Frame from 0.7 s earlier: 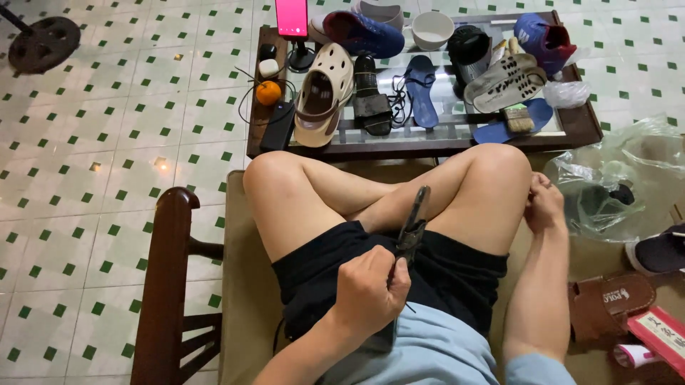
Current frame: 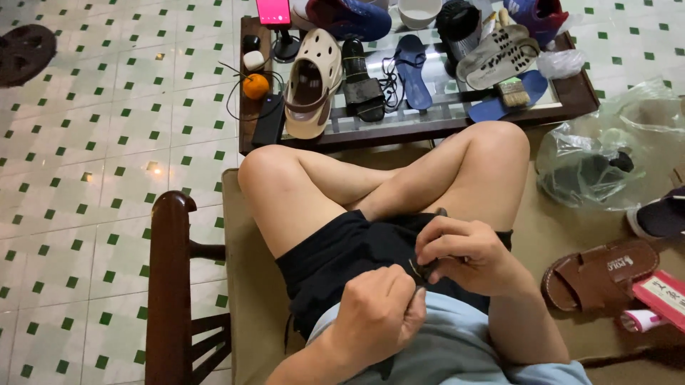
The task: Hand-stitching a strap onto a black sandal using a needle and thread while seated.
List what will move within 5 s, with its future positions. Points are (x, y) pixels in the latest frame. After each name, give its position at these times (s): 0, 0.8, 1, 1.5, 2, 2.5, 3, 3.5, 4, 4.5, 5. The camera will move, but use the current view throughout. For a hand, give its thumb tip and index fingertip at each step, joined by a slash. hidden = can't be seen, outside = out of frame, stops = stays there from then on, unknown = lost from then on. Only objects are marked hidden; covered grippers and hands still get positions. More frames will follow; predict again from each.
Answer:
black sandal wrapped with thread: (412, 289) (403, 285) (400, 291) (397, 291) (389, 283) (392, 298) (398, 290) (399, 289) stops
left hand: (423, 289)/(403, 301) (414, 292)/(408, 303) (402, 279)/(395, 292) (394, 273)/(391, 285) (381, 264)/(396, 266) (389, 285)/(390, 281) (419, 298)/(405, 286) (414, 297)/(407, 282) (411, 289)/(406, 287) (412, 292)/(406, 292) (410, 291)/(404, 278)
right hand: (428, 264)/(423, 262) (427, 271)/(424, 269) (433, 269)/(425, 272) (425, 266)/(424, 271) (417, 262)/(416, 267) (419, 274)/(419, 284) (428, 261)/(426, 271) (424, 261)/(424, 270) (428, 259)/(427, 268) (420, 260)/(423, 269) (417, 261)/(420, 263)

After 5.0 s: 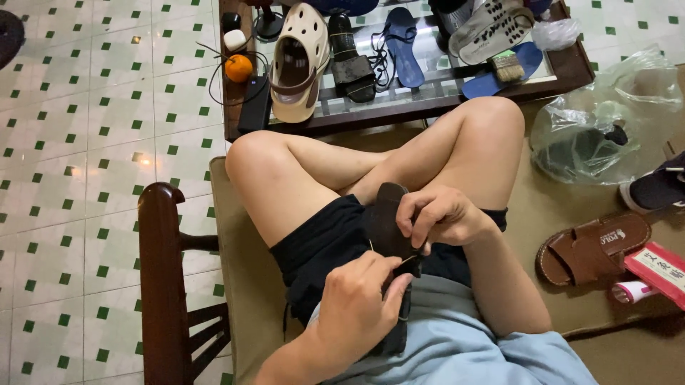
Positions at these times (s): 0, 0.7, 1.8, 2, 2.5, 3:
left hand: (407, 276)/(400, 264) (401, 270)/(400, 275) (390, 250)/(391, 248) (400, 258)/(396, 248) (393, 247)/(392, 245) (392, 248)/(396, 250)
right hand: (413, 246)/(416, 247) (419, 246)/(424, 250) (421, 251)/(425, 257) (433, 248)/(413, 250) (403, 258)/(402, 248) (404, 240)/(415, 246)

